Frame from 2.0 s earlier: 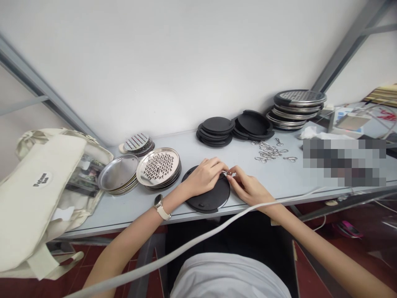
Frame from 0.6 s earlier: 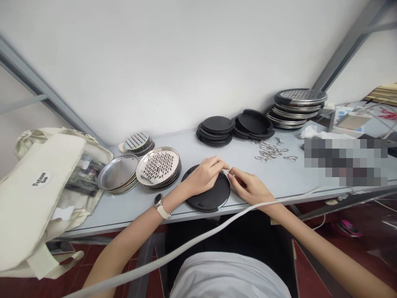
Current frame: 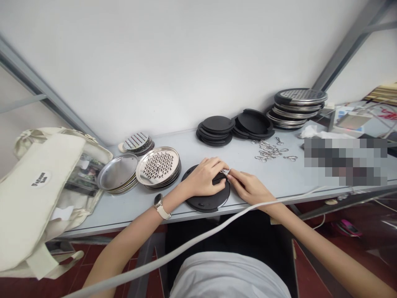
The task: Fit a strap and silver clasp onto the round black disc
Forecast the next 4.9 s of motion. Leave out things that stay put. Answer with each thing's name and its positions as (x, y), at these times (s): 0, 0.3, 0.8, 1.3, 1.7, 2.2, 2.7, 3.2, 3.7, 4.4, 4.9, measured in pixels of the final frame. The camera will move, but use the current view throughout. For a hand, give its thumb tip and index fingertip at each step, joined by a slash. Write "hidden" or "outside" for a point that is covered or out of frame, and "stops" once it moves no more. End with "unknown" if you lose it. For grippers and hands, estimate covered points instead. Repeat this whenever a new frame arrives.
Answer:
right hand: (230, 178)/(226, 180) (229, 178)/(228, 185) (229, 178)/(229, 184) (230, 178)/(230, 185) (229, 178)/(230, 185) (230, 177)/(232, 186) (230, 178)/(231, 185) (230, 178)/(229, 186) (229, 179)/(229, 186) (230, 179)/(231, 187) (230, 180)/(233, 188)

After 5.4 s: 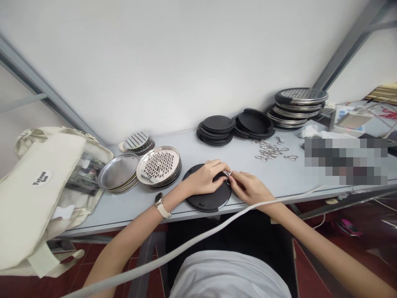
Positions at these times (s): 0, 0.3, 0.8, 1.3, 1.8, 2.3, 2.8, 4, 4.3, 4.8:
left hand: (225, 177)/(231, 176) (226, 178)/(232, 176) (226, 178)/(232, 176) (226, 178)/(233, 176) (225, 177)/(232, 175) (225, 177)/(231, 175) (226, 178)/(232, 176) (221, 178)/(218, 176) stops
right hand: (230, 180)/(232, 187) (231, 179)/(233, 186) (232, 179)/(236, 187) (232, 179)/(234, 187) (232, 180)/(235, 188) (231, 179)/(235, 188) (231, 180)/(236, 188) (227, 174)/(235, 183) (228, 173)/(233, 178) (226, 172)/(230, 180)

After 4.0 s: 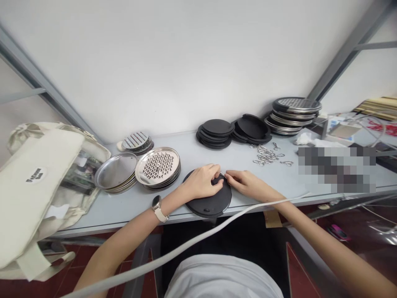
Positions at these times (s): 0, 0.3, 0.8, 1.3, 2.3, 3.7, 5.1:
left hand: (220, 181)/(218, 179) (221, 180)/(218, 179) (221, 180)/(217, 178) (221, 181)/(217, 180) (221, 181)/(218, 180) (223, 182)/(218, 181) (229, 184)/(223, 182)
right hand: (226, 178)/(233, 186) (227, 176)/(231, 181) (224, 175)/(228, 183) (225, 175)/(227, 183) (224, 176)/(223, 183) (227, 178)/(235, 186) (233, 181)/(239, 190)

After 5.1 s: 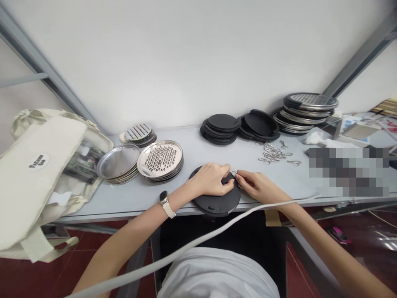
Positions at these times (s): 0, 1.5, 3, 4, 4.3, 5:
silver clasp: (234, 174) (230, 167) hidden (229, 168) stops
thin black strap: (227, 178) (224, 173) hidden (222, 173) stops
left hand: (233, 181)/(226, 178) (229, 175)/(224, 172) (225, 174)/(226, 170) (226, 171)/(228, 166) (225, 171)/(225, 169) (227, 172)/(223, 170)
right hand: (237, 178)/(243, 187) (231, 169)/(236, 177) (228, 169)/(230, 176) (230, 169)/(233, 176) stops

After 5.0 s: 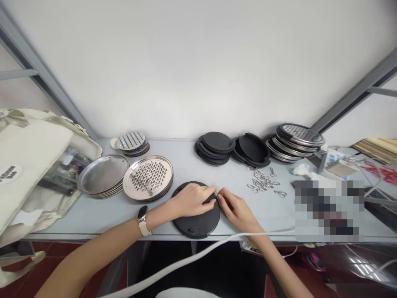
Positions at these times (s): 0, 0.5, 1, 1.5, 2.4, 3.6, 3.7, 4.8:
left hand: (215, 200)/(212, 196) (215, 200)/(212, 197) (215, 200)/(212, 197) (214, 200)/(212, 197) (206, 208)/(210, 194) (196, 241)/(204, 210) stops

